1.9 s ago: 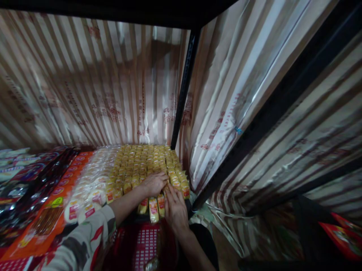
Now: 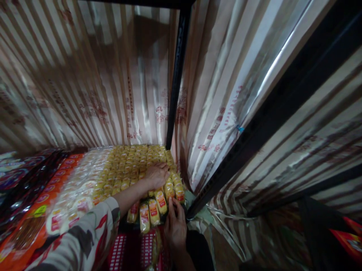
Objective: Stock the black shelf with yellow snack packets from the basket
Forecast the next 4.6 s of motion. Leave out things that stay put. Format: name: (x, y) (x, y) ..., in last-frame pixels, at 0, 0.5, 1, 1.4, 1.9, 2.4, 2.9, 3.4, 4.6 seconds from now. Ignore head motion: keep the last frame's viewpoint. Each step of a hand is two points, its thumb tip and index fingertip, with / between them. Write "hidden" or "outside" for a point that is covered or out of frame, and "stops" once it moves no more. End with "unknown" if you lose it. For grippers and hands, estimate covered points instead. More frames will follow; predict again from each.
left hand: (169, 172)/(169, 168) (168, 169)/(166, 161) (177, 189)/(177, 187) (172, 207)/(172, 206) (171, 209)/(173, 206) (176, 182)/(179, 177) (180, 175)/(179, 169) (179, 172)/(177, 164) (161, 213)/(168, 200)

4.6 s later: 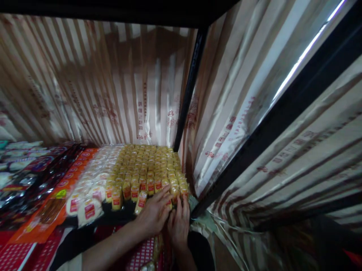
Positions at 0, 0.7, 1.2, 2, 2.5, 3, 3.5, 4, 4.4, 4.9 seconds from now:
yellow snack packet with red label: (141, 202) (141, 202) (141, 202) (134, 200) (131, 201) (133, 204) stops
yellow snack packet with red label: (150, 214) (150, 214) (150, 214) (141, 218) (135, 219) hidden hidden hidden hidden hidden
yellow snack packet with red label: (159, 210) (159, 210) (157, 207) (148, 207) (145, 209) (148, 210) stops
yellow snack packet with red label: (166, 201) (166, 201) (166, 201) (166, 201) (166, 201) (163, 198) (165, 200) (165, 195) stops
left hand: (167, 208)/(175, 197) outside/(138, 270) (129, 251)/(140, 239) (137, 219)/(136, 204) (131, 217)/(133, 204) (132, 224)/(138, 214) (152, 211)/(158, 202) (161, 198)/(162, 191) (162, 196)/(162, 191) (163, 194)/(163, 194)
right hand: (174, 211)/(178, 196) (173, 211)/(177, 196) (156, 219)/(163, 208) (151, 216)/(151, 205) (149, 218)/(149, 207) (160, 221)/(159, 209) (164, 220)/(164, 207) (168, 218)/(165, 206) (168, 212)/(165, 199) (167, 207)/(167, 194)

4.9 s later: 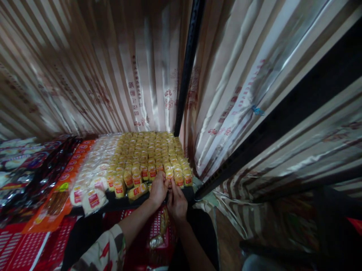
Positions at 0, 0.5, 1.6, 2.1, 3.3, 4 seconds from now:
yellow snack packet with red label: (137, 192) (131, 192) (135, 189) (147, 178) (152, 170) (152, 171)
yellow snack packet with red label: (153, 196) (153, 196) (153, 196) (153, 196) (160, 198) (160, 197)
left hand: (167, 180)/(167, 180) (147, 189)/(150, 184) (133, 199)/(136, 189) (146, 183)/(145, 170) (158, 175)/(159, 169) (158, 179)/(161, 166)
right hand: (172, 192)/(171, 179) (170, 192)/(171, 178) (164, 194)/(163, 184) (157, 197)/(155, 186) (157, 197)/(159, 187) (160, 199)/(159, 189)

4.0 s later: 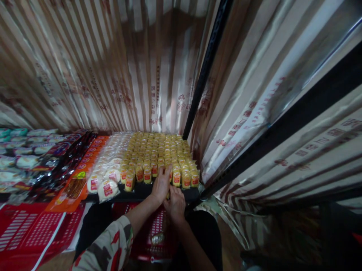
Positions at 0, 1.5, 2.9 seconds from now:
yellow snack packet with red label: (162, 169) (153, 170) (155, 170)
yellow snack packet with red label: (168, 193) (162, 179) (162, 173)
left hand: (167, 176)/(171, 165) (155, 179)/(156, 172) (161, 178)/(162, 178)
right hand: (167, 196)/(167, 187) (162, 185)/(162, 176) (166, 183)/(167, 175)

